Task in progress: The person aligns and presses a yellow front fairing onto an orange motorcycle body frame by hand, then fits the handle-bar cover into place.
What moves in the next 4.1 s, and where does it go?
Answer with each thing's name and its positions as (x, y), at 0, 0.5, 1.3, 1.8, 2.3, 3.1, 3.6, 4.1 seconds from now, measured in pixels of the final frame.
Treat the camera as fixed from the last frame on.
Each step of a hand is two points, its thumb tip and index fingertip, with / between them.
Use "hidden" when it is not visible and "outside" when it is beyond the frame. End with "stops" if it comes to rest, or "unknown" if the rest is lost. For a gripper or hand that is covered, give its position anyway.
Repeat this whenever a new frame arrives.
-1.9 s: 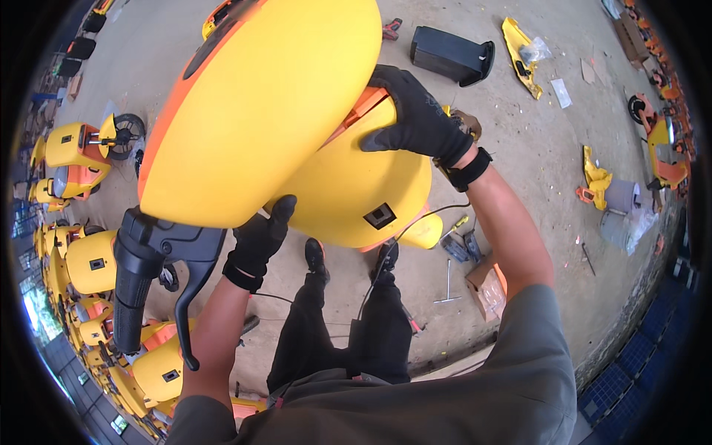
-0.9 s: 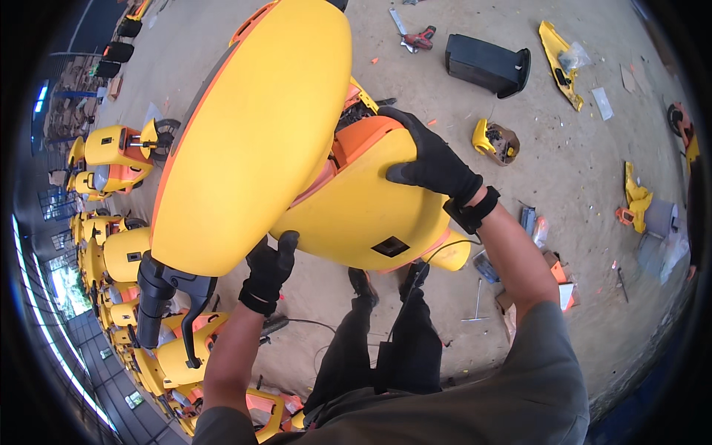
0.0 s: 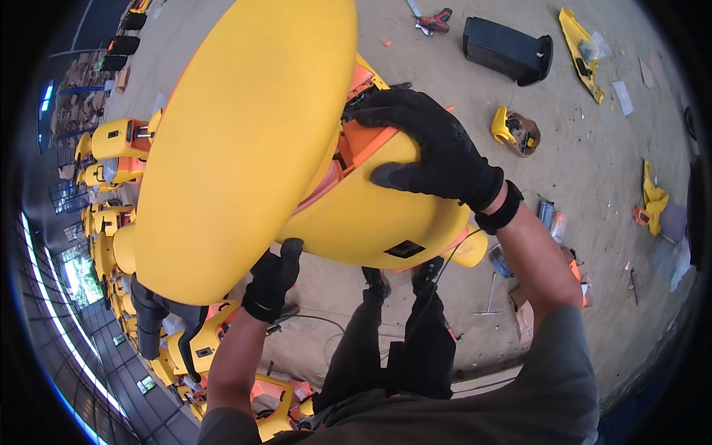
yellow front fairing panel: (373, 217) (376, 231) (371, 222) (377, 213) (375, 216) (407, 223) (390, 194) (389, 172)
left hand: (294, 239)/(266, 203) (284, 246)/(265, 213) (292, 239)/(260, 205) (294, 228)/(264, 193) (308, 268)/(278, 230) (386, 185)/(348, 120) (382, 193)/(343, 128) (389, 192)/(352, 120)
right hand: (374, 176)/(366, 115) (356, 193)/(354, 139) (361, 181)/(361, 119) (366, 159)/(367, 100) (376, 162)/(390, 99) (385, 217)/(379, 139) (375, 205)/(374, 128) (385, 200)/(381, 129)

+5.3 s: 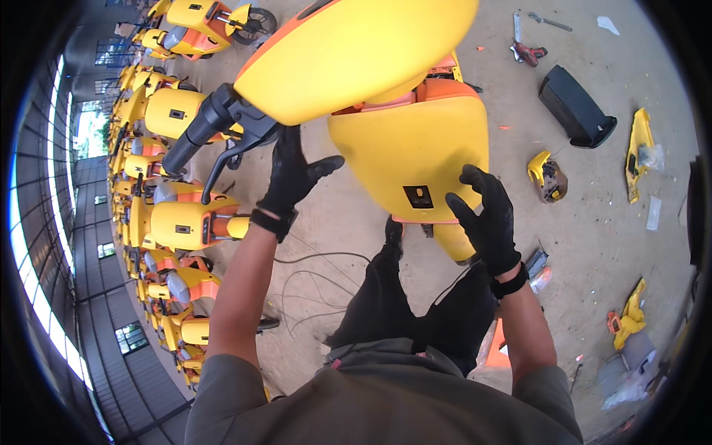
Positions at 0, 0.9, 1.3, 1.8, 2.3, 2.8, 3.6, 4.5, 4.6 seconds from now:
yellow front fairing panel: (412, 154) (409, 170) (422, 165) (418, 150) (411, 163) (402, 163) (411, 150) (400, 154) (399, 154)
left hand: (342, 160)/(306, 109) (398, 141)/(385, 101) (414, 140)/(382, 83) (425, 171)/(391, 119) (419, 191)/(395, 133) (409, 186)/(384, 134) (416, 171)/(373, 113) (408, 169)/(368, 128) (405, 167)/(367, 126)
right hand: (451, 201)/(468, 172) (413, 136)/(446, 133) (427, 138)/(451, 127) (404, 142)/(369, 88) (391, 153)/(370, 97) (385, 153)/(368, 92) (413, 153)/(369, 89) (389, 152)/(366, 93) (388, 152)/(366, 93)

